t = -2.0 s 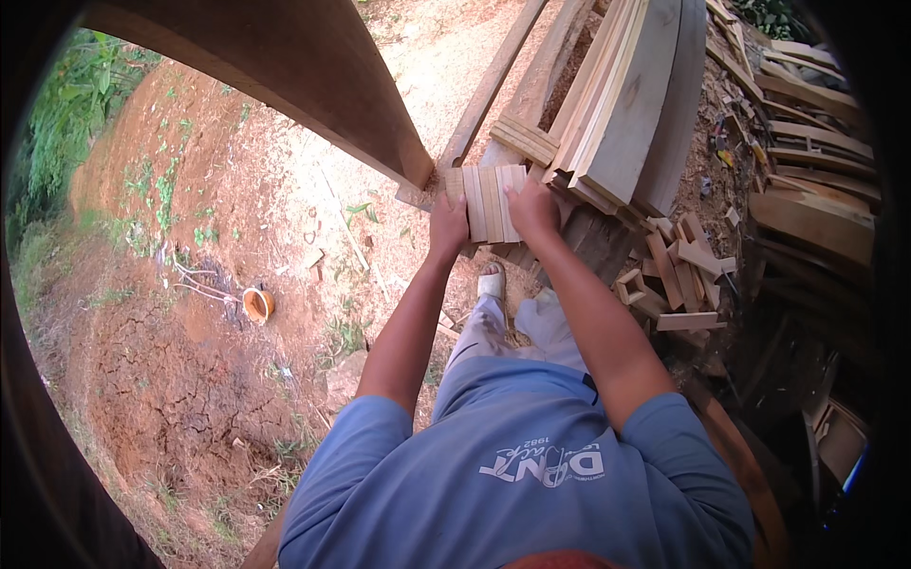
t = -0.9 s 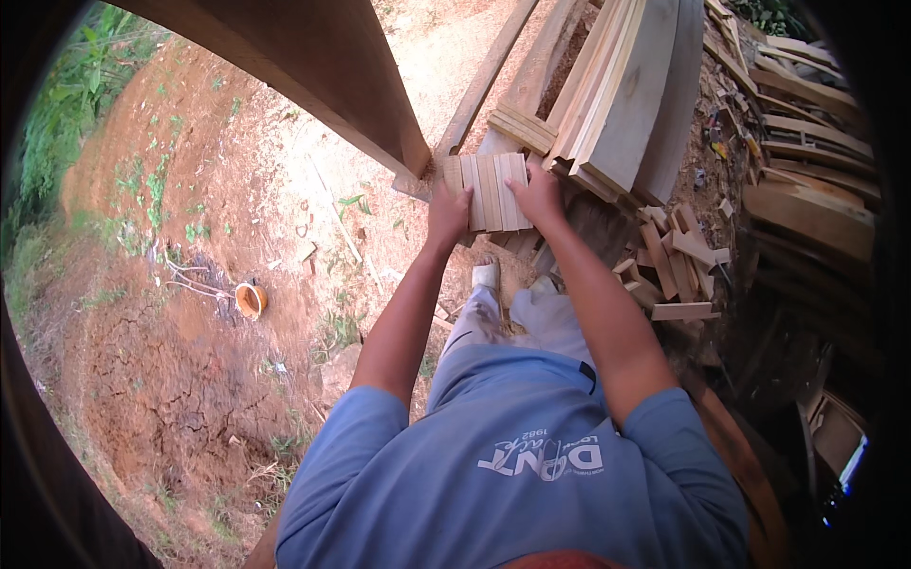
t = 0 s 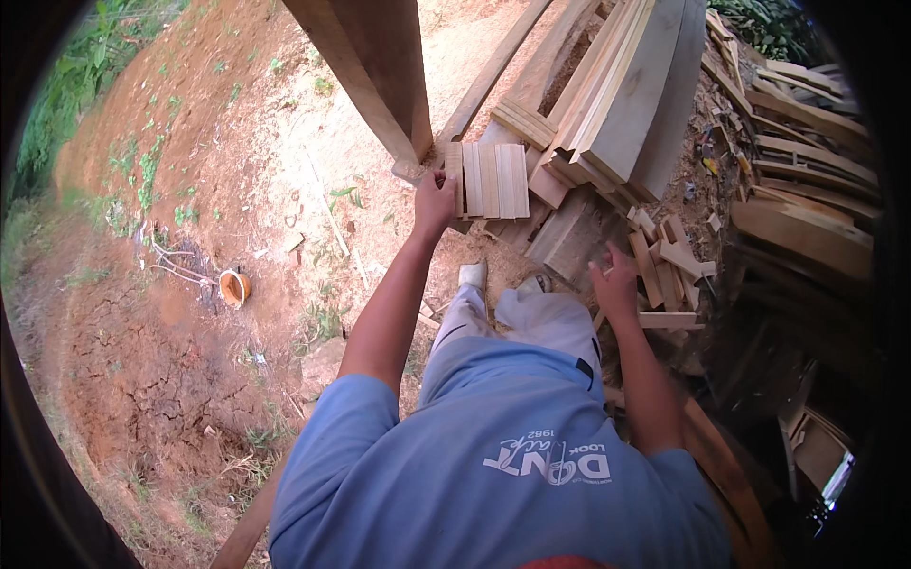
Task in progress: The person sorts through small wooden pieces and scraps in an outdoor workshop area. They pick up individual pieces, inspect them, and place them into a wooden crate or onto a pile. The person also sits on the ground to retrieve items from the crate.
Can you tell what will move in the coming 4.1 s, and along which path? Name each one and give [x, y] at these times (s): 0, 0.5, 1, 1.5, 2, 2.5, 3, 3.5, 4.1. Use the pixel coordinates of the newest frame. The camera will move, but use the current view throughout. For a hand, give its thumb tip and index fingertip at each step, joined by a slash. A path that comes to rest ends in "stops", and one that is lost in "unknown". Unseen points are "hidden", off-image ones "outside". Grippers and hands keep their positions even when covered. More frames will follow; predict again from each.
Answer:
bundle of short pale wooden slats: [495, 181] [495, 181] [488, 157] [481, 164] [479, 156] [524, 244] [585, 265] [591, 265] [609, 269]
short wooden slat: [454, 174] [473, 160] [470, 168] [467, 176] [464, 185] stops
left hand: [452, 175]/[446, 177] [473, 170]/[460, 163] [514, 174]/[447, 161] [503, 170]/[442, 162] [497, 170]/[456, 165] [546, 235]/[534, 224] [590, 265]/[587, 256] [581, 247]/[588, 256] [578, 248]/[595, 262]
right hand: [593, 266]/[609, 244] [624, 347]/[636, 338] [604, 385]/[607, 384] [614, 399]/[617, 400] [619, 376]/[618, 375] [636, 351]/[635, 344] [595, 302]/[601, 284] [592, 301]/[606, 280] [605, 301]/[621, 279]

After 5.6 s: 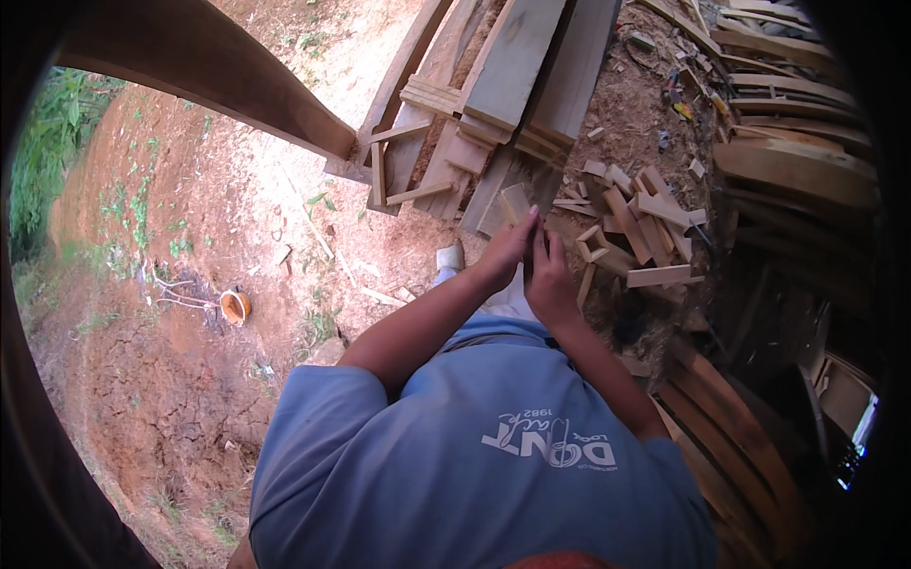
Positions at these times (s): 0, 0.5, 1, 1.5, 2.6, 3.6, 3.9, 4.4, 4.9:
bundle of short tan wooden slats: [431, 97] [431, 97] [431, 97] [431, 97] [435, 99] [442, 341] [434, 341] [441, 342] [446, 338]
short wooden slat: [419, 192] [419, 192] [399, 191] [453, 212] [615, 337] hidden hidden hidden hidden
short wooden slat: [379, 174] [379, 174] [385, 163] [415, 137] hidden hidden hidden hidden hidden
left hand: [535, 209]/[544, 223] [422, 198]/[397, 181] [386, 182]/[373, 174] [402, 149]/[401, 140] [423, 116]/[429, 89] [454, 338]/[458, 328] [446, 337]/[452, 328] stops
right hand: [530, 263]/[543, 218] [520, 235]/[535, 201] [445, 203]/[435, 180] [512, 233]/[506, 220] [613, 359]/[623, 350] [470, 341]/[461, 323] [453, 350]/[447, 328] [450, 343]/[445, 333] [454, 163]/[462, 147]

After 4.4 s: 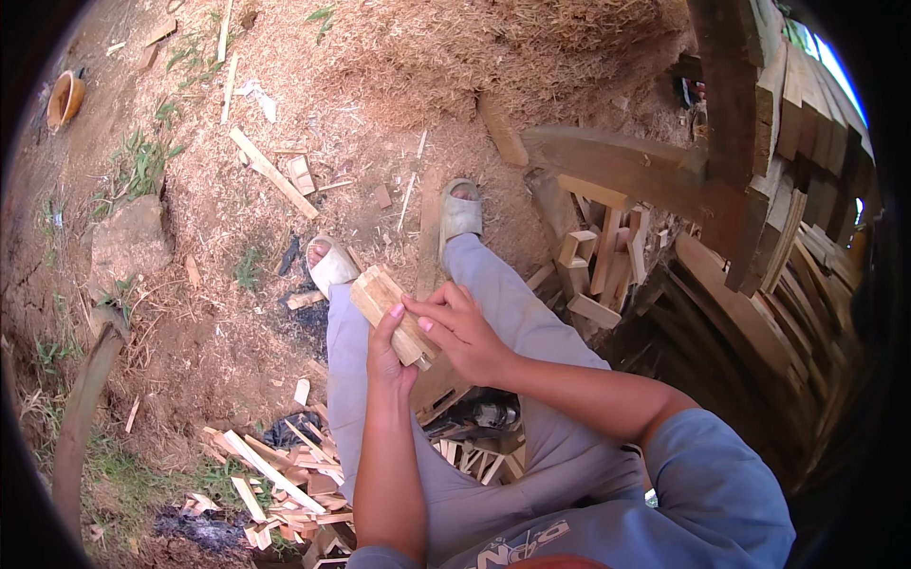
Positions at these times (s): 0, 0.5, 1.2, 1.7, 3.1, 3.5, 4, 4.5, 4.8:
bundle of short tan wooden slats: [391, 316] [400, 308] [417, 307] [427, 292] [465, 314] [543, 319] [749, 371] [829, 438] [838, 458]
narrow wooden strip: hidden hidden hidden hidden [553, 137] [582, 176] [648, 348] [788, 406] [807, 422]
left hand: [397, 308]/[400, 295] [402, 302]/[399, 290] [426, 301]/[414, 287] [431, 286]/[420, 275] [475, 328]/[455, 306] [547, 335]/[522, 311] [726, 382]/[711, 346] [809, 425]/[801, 390] [821, 453]/[817, 415]
right hand: [423, 331]/[410, 303] [565, 47]/[586, 43] [550, 43]/[569, 47] [515, 126]/[535, 100] [540, 140]/[534, 148] [576, 181]/[562, 188] [641, 356]/[642, 356] [780, 434]/[776, 410] [793, 453]/[792, 428]

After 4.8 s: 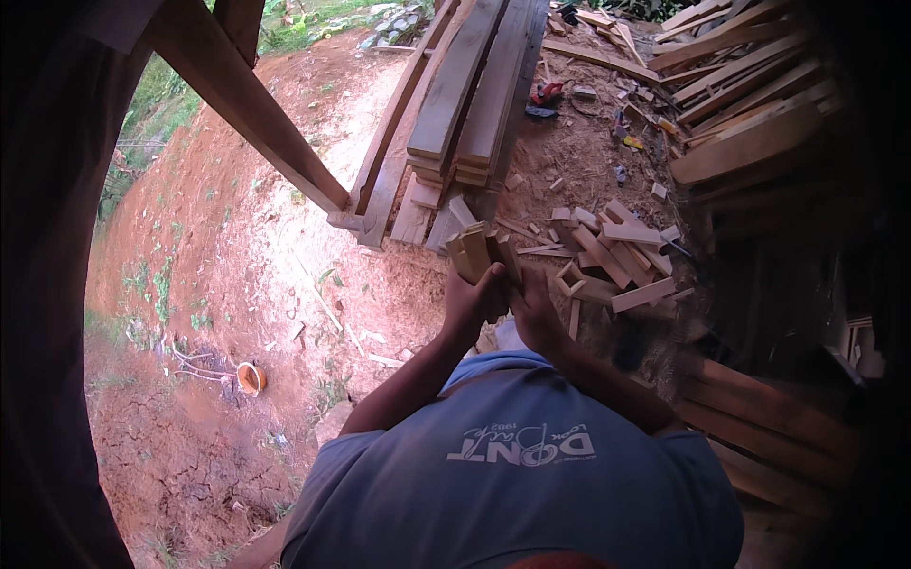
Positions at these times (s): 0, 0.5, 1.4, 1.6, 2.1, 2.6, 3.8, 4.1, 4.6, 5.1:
bundle of short tan wooden slats: [478, 260] [457, 290] [457, 292] [455, 293] [412, 282] hidden [470, 313] [445, 262] [461, 252] [457, 261]
narrow wooden strip: [510, 262] [503, 273] [524, 294] [521, 290] [595, 307] [641, 338] [521, 270] [488, 244] hidden hidden
left hand: [498, 266]/[491, 260] [454, 292]/[472, 277] [421, 281]/[468, 274] [421, 281]/[467, 276] [423, 265]/[421, 274] [405, 218]/[372, 223] [479, 323]/[476, 328] [453, 265]/[462, 261] [457, 260]/[464, 245] [455, 265]/[465, 255]
right hand: [508, 284]/[510, 275] [506, 295]/[501, 285] [525, 300]/[513, 292] [524, 294]/[511, 292] [597, 307]/[591, 308] [638, 336]/[635, 337] [519, 277]/[517, 280] [487, 254]/[480, 250] [470, 261]/[461, 250] [475, 260]/[458, 255]

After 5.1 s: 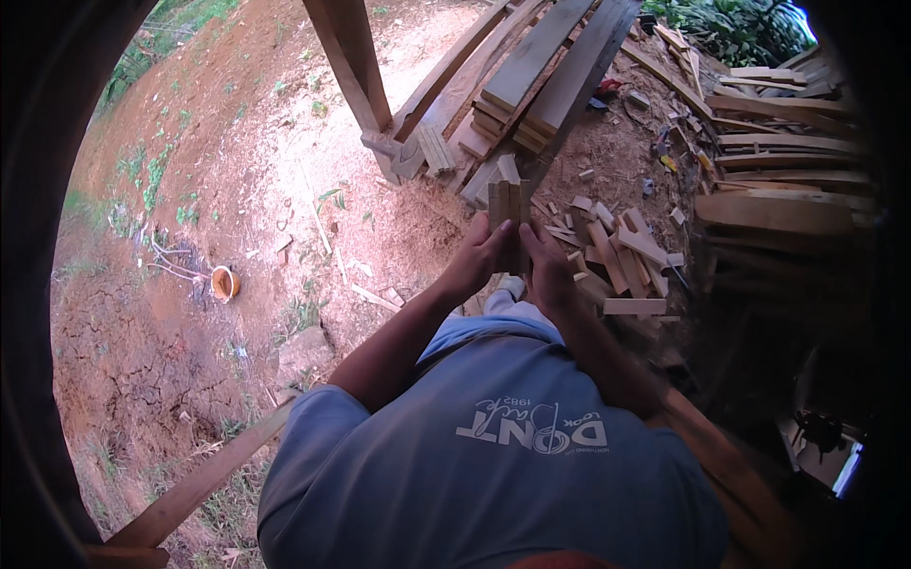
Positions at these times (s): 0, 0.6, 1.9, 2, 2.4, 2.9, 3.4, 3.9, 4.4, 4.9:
bundle of short tan wooden slats: [507, 219] [516, 226] [515, 231] [516, 230] [517, 229] [522, 226] [528, 195] [556, 163] [579, 153] [592, 164]
left hand: [506, 223]/[514, 215] [511, 230]/[515, 225] [505, 234]/[515, 224] [504, 234]/[514, 225] [508, 232]/[516, 226] [519, 231]/[525, 228] [525, 209]/[529, 203] [555, 177]/[558, 176] [580, 163]/[582, 166] [593, 173]/[593, 171]
right hand: [528, 224]/[509, 214] [532, 232]/[514, 222] [521, 239]/[511, 227] [520, 239]/[512, 226] [522, 239]/[513, 225] [534, 239]/[525, 222] [522, 219]/[528, 196] [557, 190]/[565, 162] [584, 178]/[581, 153] [603, 193]/[603, 167]

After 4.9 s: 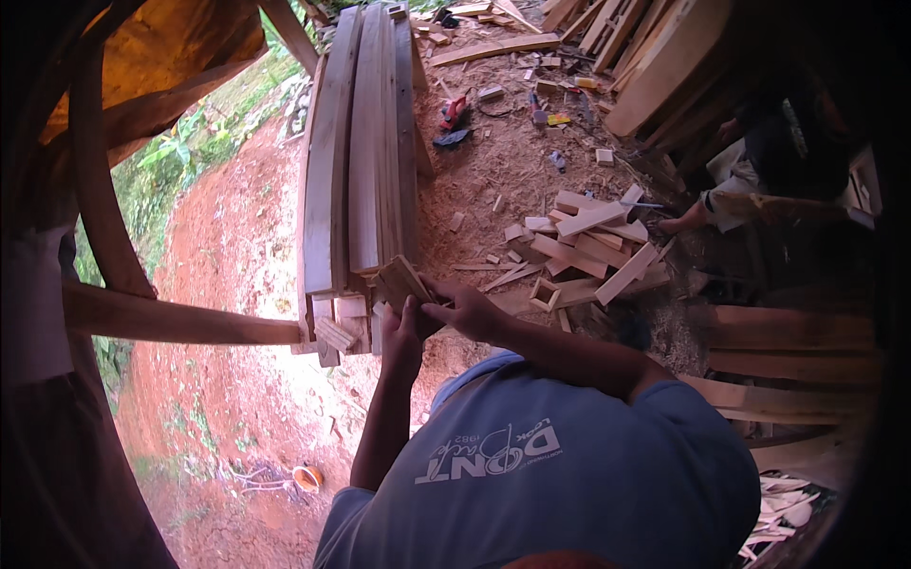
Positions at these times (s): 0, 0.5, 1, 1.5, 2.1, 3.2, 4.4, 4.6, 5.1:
bundle of short tan wooden slats: [406, 289] [411, 291] [417, 297] [410, 326] [372, 343] [325, 337] [345, 326] stops
left hand: [409, 298]/[417, 287] [418, 297]/[419, 290] [422, 301]/[422, 294] [418, 323]/[418, 318] [381, 342]/[385, 337] [328, 335]/[336, 331] [351, 330]/[360, 322] stops
right hand: [427, 308]/[421, 275] [436, 308]/[425, 276] [438, 310]/[425, 284] [432, 335]/[423, 322] [408, 342]/[407, 322] [493, 306]/[492, 303] [363, 356]/[367, 329] [363, 352]/[369, 338] [370, 356]/[373, 343]

